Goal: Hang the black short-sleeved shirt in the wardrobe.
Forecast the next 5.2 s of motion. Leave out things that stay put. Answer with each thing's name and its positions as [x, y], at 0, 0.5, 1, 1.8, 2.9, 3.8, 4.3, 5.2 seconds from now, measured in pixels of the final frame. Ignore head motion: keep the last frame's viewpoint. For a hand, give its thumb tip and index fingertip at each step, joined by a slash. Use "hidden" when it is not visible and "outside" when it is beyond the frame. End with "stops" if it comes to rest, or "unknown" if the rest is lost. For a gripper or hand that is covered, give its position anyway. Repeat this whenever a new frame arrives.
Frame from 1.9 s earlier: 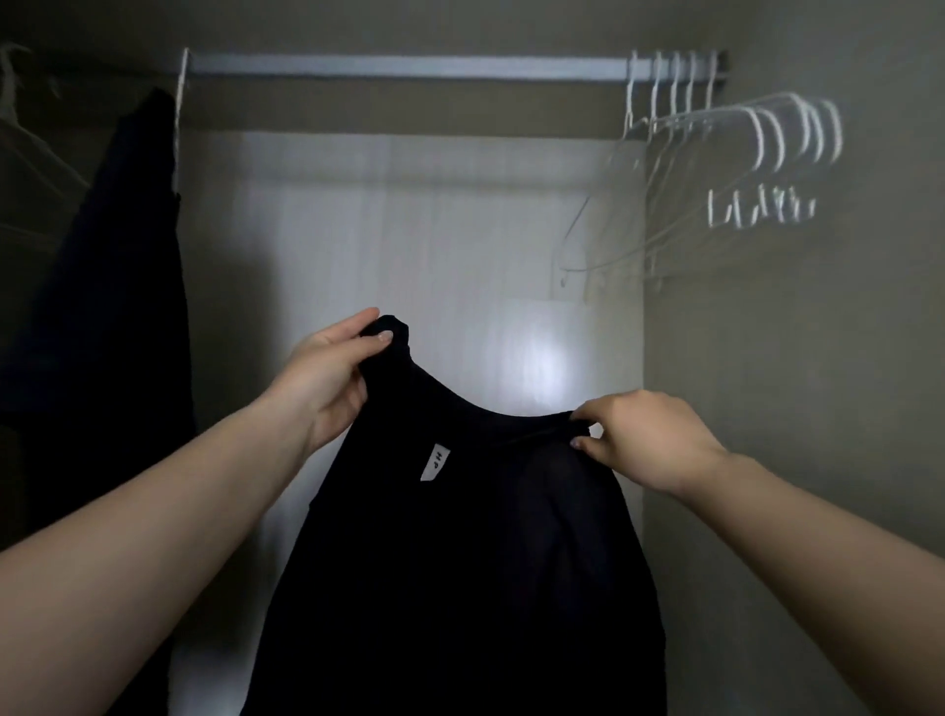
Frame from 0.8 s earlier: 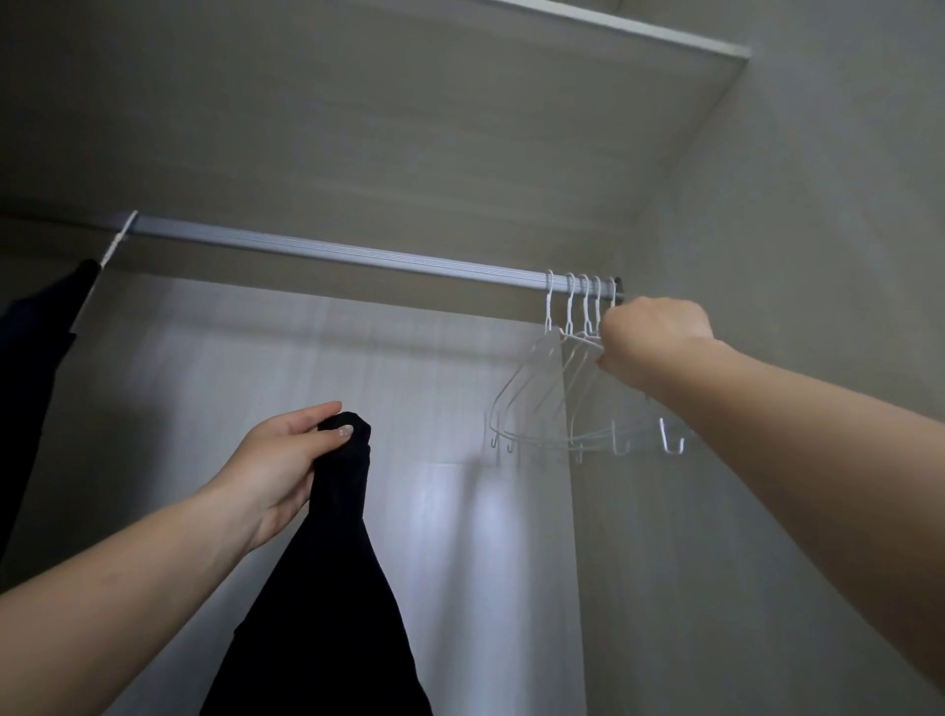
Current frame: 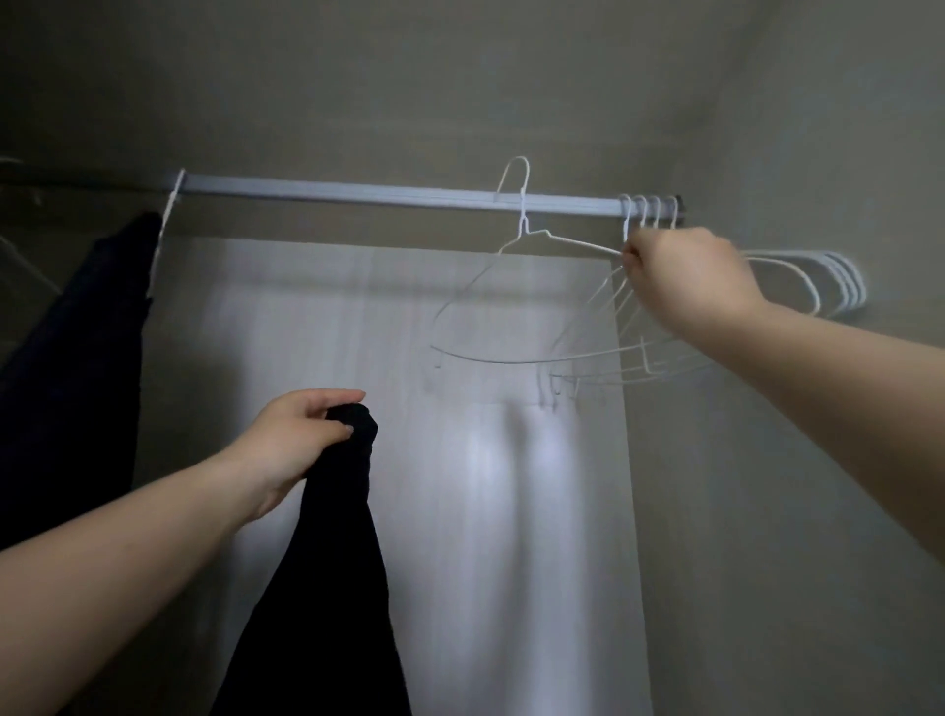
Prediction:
plain black short-sleeved shirt: [322, 598] outside outside outside outside outside outside outside
white wire hanger: [546, 295] [425, 513] [366, 624] [318, 685] [299, 640] [338, 630] [400, 597] [434, 602]
left hand: [342, 436]/[366, 403] [230, 553]/[256, 588] [125, 605]/[178, 590] [269, 611]/[328, 575] [268, 538]/[290, 545] [335, 582]/[345, 588] [266, 628]/[275, 601] [243, 659]/[202, 687]
right hand: [633, 244]/[638, 251] [561, 466]/[533, 452] [539, 562]/[496, 544] [483, 618]/[442, 589] outside outside outside [533, 703]/[518, 697]

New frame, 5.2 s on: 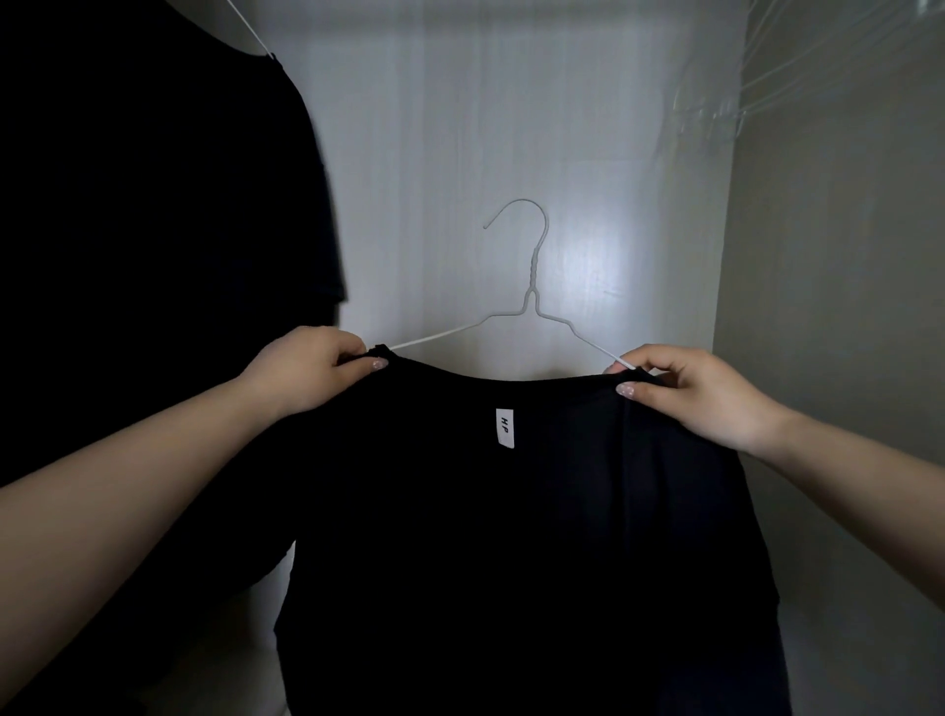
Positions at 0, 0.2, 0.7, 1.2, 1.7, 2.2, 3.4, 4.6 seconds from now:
plain black short-sleeved shirt: [524, 561] [524, 564] [481, 556] [455, 496] [327, 337] [208, 146] [150, 181] [35, 355]
white wire hanger: [529, 322] [522, 323] [508, 316] [419, 262] [324, 36] outside outside hidden
left hand: [379, 360]/[353, 378] [388, 357]/[396, 365] [381, 318]/[385, 320] [402, 297]/[396, 282] [296, 128]/[327, 119] outside outside unknown
right hand: [617, 389]/[605, 382] [611, 388]/[597, 380] [624, 423]/[605, 440] [468, 318]/[444, 320] [269, 125]/[281, 139] outside outside unknown

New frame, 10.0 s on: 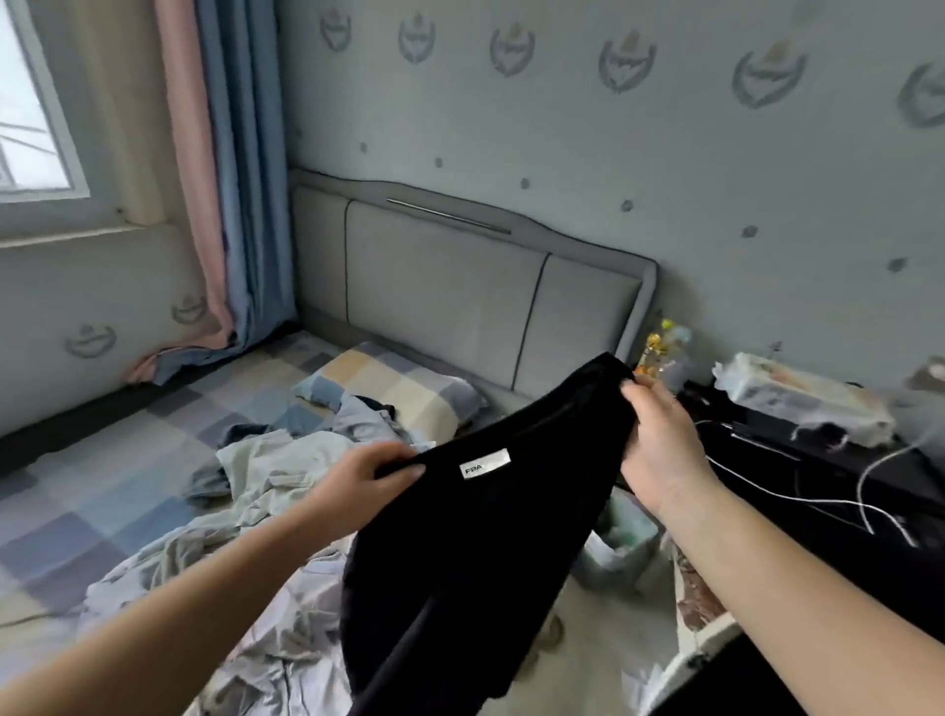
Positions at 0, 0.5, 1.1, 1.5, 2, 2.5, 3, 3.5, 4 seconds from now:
black short-sleeved shirt with print: [472, 561] [834, 645] outside hidden hidden hidden hidden hidden hidden
left hand: [420, 467]/[427, 469] [672, 444]/[735, 471] outside outside unknown
right hand: [617, 379]/[613, 377] outside unknown

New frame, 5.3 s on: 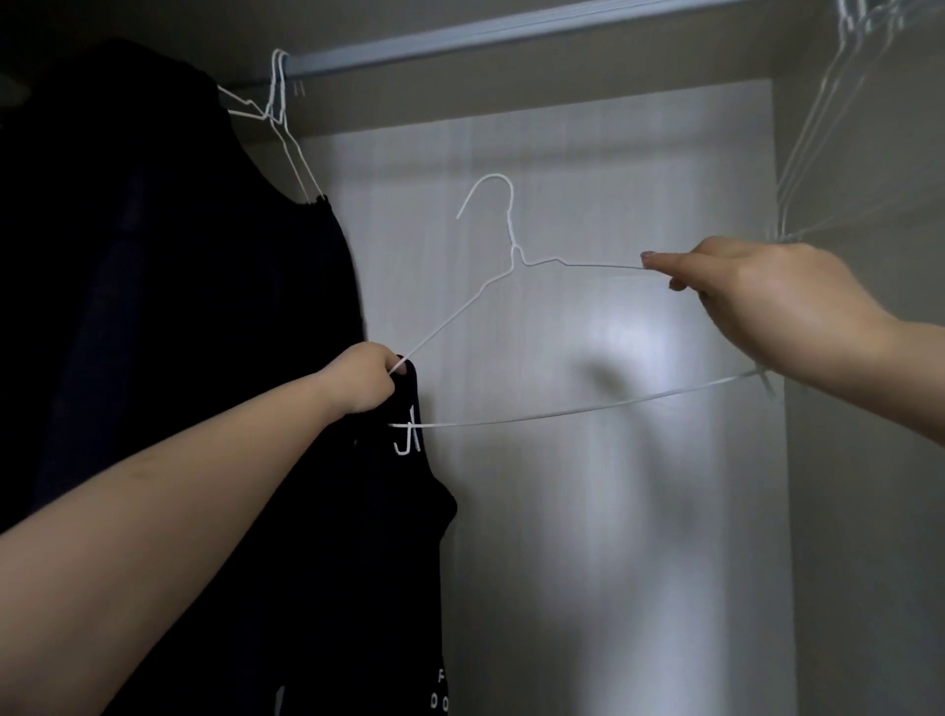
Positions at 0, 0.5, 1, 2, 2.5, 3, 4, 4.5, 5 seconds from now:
black short-sleeved shirt with print: [369, 568] [453, 545] [475, 579] [512, 645] [548, 642] [524, 648] [496, 571] [417, 422] [355, 318]
white wire hanger: [532, 337] [508, 391] [529, 377] [505, 419] [575, 399] [537, 396] [449, 346] [393, 178] [317, 40]
left hand: [373, 379]/[401, 371] [470, 351]/[494, 352] [497, 306]/[483, 326] [499, 385]/[463, 411] [468, 402]/[439, 422] [430, 396]/[434, 384] [402, 347]/[413, 346] [338, 192]/[366, 216] [235, 129]/[239, 75]
right hand: [721, 281]/[645, 252] [671, 346]/[589, 309] [583, 543]/[527, 486] [599, 513]/[589, 492] [663, 486]/[663, 468] [680, 492]/[697, 474] [474, 367]/[472, 394] [330, 193]/[354, 216] [268, 60]/[275, 78]

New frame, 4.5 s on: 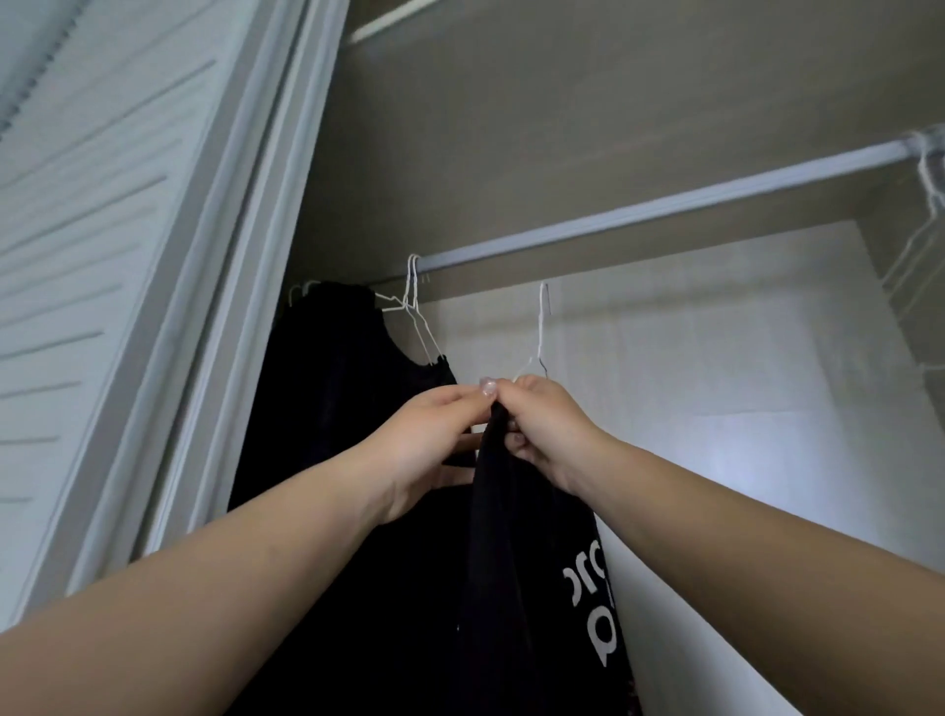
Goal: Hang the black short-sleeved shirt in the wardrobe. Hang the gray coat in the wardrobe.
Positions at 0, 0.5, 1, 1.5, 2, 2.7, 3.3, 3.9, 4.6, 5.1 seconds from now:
black short-sleeved shirt with print: [539, 583] [469, 467] [430, 475] [417, 487] [416, 589] [416, 589] hidden hidden hidden hidden
white wire hanger: [537, 366] [466, 264] [420, 301] [416, 309] [446, 320] [446, 320] hidden hidden hidden hidden
left hand: [498, 387]/[521, 404] [410, 339]/[412, 298] [404, 348]/[386, 311] [406, 353]/[385, 314] [399, 447]/[371, 388] unknown
right hand: [479, 379]/[501, 398] [422, 276]/[429, 290] [387, 312]/[387, 320] [395, 301]/[389, 323] [413, 401]/[414, 379] unknown

